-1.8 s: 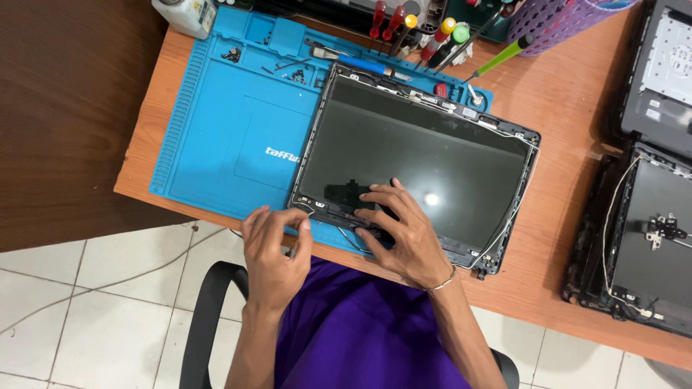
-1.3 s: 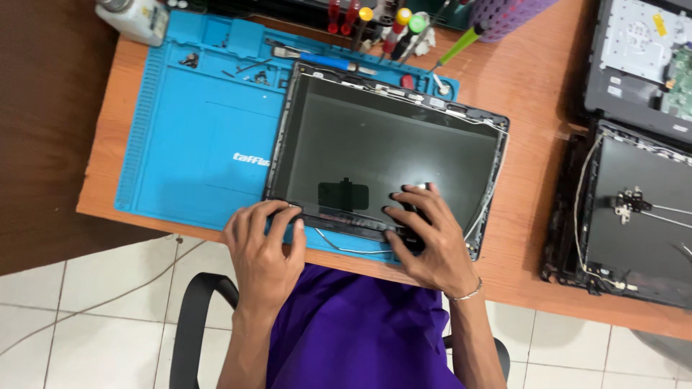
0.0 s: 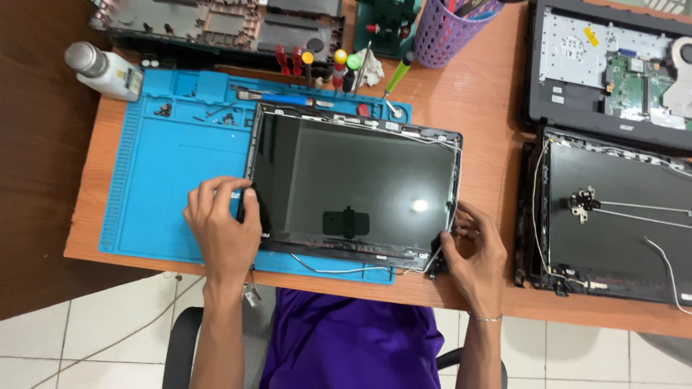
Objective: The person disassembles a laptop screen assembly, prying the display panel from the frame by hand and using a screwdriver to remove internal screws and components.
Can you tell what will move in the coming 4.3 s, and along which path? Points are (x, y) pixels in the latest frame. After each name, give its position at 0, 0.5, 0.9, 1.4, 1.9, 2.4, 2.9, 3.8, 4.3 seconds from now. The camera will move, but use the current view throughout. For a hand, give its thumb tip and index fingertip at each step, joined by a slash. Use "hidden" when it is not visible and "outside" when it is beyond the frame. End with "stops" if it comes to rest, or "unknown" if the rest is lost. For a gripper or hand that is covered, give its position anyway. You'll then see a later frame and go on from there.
glossy black LCD panel: (355, 186) (347, 189) (343, 189) stops
black laptop screen back cover: (355, 188) (346, 190) (343, 189) stops
lime green screwdriver: (397, 78) (397, 78) (397, 78) (397, 78) (384, 78) (410, 94) (396, 151) (422, 254) (418, 250)
left hand: (250, 193)/(247, 185) (309, 155)/(309, 142) (344, 135)/(351, 122) (386, 104)/(377, 83) (380, 95)/(372, 78) (402, 110)/(394, 101) (413, 154)/(407, 158) (415, 263)/(414, 257) (413, 261)/(420, 246)
right hand: (444, 233)/(461, 204) (441, 213)/(459, 185) (431, 179)/(450, 147) (436, 169)/(459, 139) (448, 163)/(462, 140) (448, 164)/(461, 140) (447, 175)/(459, 151) (439, 252)/(448, 208) (435, 247)/(453, 206)

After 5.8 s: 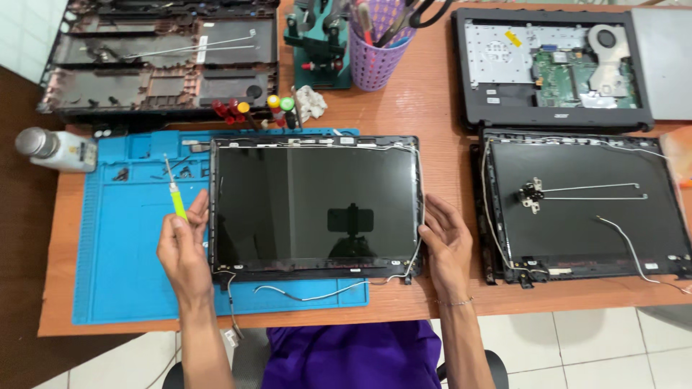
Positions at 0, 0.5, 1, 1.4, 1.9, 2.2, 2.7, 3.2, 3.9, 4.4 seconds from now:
lime green screwdriver: (177, 201) (203, 197) (365, 256) (387, 258) (390, 258) hidden hidden hidden hidden hidden
left hand: (174, 217)/(199, 221) (201, 215)/(215, 217) (361, 260)/(359, 251) (383, 263)/(377, 258) (386, 263)/(374, 263) (387, 270)/(388, 267) (392, 273)/(391, 273) (394, 271)/(406, 257) (392, 271)/(398, 267) (394, 267)/(399, 261)
right hand: (420, 228)/(430, 196) (417, 226)/(425, 195) (412, 238)/(414, 204) (413, 237)/(413, 206) (411, 247)/(414, 210) (413, 251)/(414, 212) (414, 249)/(415, 213) stops

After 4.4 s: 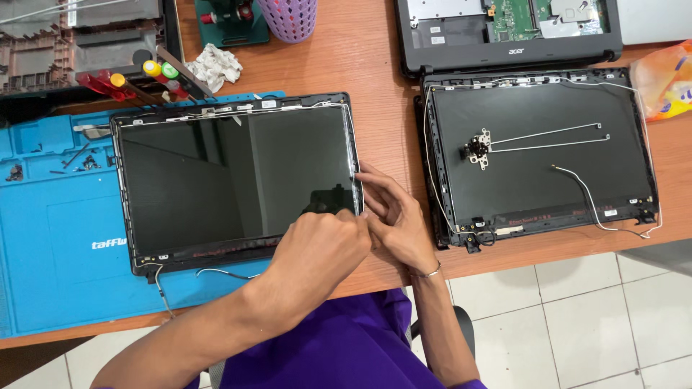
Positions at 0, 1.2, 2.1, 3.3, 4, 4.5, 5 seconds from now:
left hand: (332, 240)/(337, 233) (331, 244)/(340, 231) (332, 240)/(339, 229) (320, 239)/(332, 224) (331, 237)/(335, 227) (324, 236)/(333, 222) (314, 238)/(324, 226)

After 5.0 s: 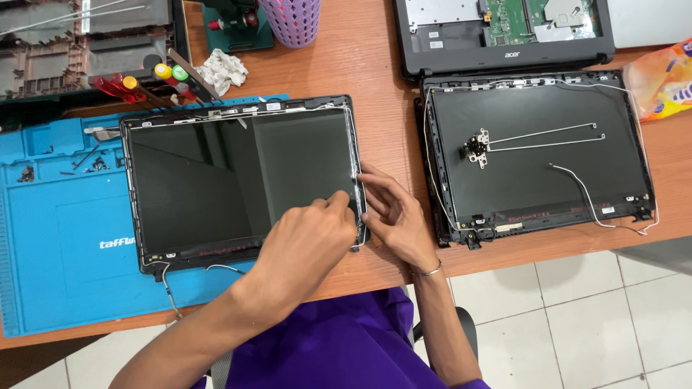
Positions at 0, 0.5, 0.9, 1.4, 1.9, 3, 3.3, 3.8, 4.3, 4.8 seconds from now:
lime green screwdriver: hidden (324, 231) (249, 239) (100, 246) outside outside outside outside outside (17, 234)
left hand: (318, 236)/(328, 225) (328, 240)/(310, 236) (257, 245)/(252, 234) (126, 250)/(119, 240) (13, 241)/(4, 235) (15, 203)/(8, 196) (19, 204)/(8, 197) (15, 212)/(4, 204) (9, 219)/(0, 213) (37, 241)/(41, 236)
right hand: (361, 218)/(358, 177) (366, 210)/(361, 179) (338, 201)/(330, 173) (205, 211)/(189, 185) (111, 197)/(82, 181) (95, 178)/(62, 159) (95, 178)/(72, 160) (95, 174)/(78, 160) (102, 177)/(79, 164) (130, 199)/(108, 183)

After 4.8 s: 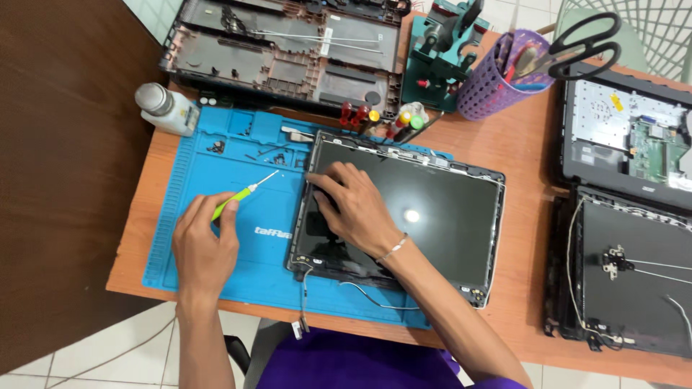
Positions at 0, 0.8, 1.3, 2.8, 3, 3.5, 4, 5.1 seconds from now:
glossy black LCD panel: (397, 217) (397, 217) (397, 217) (395, 220) (398, 221) (399, 222) (393, 222) (379, 241)
lime green screwdriver: (239, 196) (260, 229) (265, 224) (226, 197) stops
left hand: (233, 203)/(232, 198) (264, 233)/(255, 230) (274, 237)/(265, 228) (321, 232)/(307, 217) (318, 231)/(301, 212) (317, 224)/(301, 209) (307, 215)/(299, 211) (276, 221)/(281, 212)
right hand: (319, 198)/(310, 179) (470, 238)/(478, 223) (500, 272)/(513, 250) (488, 282)/(500, 256) (488, 281)/(504, 257) (486, 286)/(503, 258) (486, 287)/(506, 258) (484, 285)/(498, 257)

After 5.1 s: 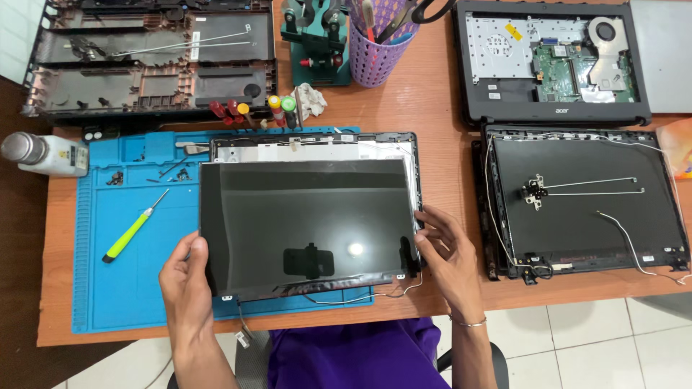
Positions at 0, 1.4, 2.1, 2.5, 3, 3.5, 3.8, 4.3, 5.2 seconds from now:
glossy black LCD panel: (308, 227) (293, 239) (267, 230) (270, 224) (299, 237) (313, 228) (320, 214) (317, 212) (338, 188)
white antenna wire: (419, 205) (417, 208) (424, 207) (428, 208) (438, 199) (439, 191) (445, 186) (434, 196) (410, 276)
left hand: (198, 239)/(206, 229) (176, 261)/(188, 248) (152, 269)/(168, 257) (158, 261)/(172, 248) (192, 258)/(202, 247) (204, 246)/(212, 235) (215, 233)/(225, 221) (213, 228)/(220, 219) (236, 204)/(240, 195)
right hand: (418, 239)/(426, 208) (416, 239)/(406, 238) (427, 242)/(436, 220) (436, 251)/(438, 225) (448, 227)/(450, 207) (450, 203)/(452, 186) (450, 199)/(450, 181) (434, 210)/(429, 204) (444, 201)/(433, 199)

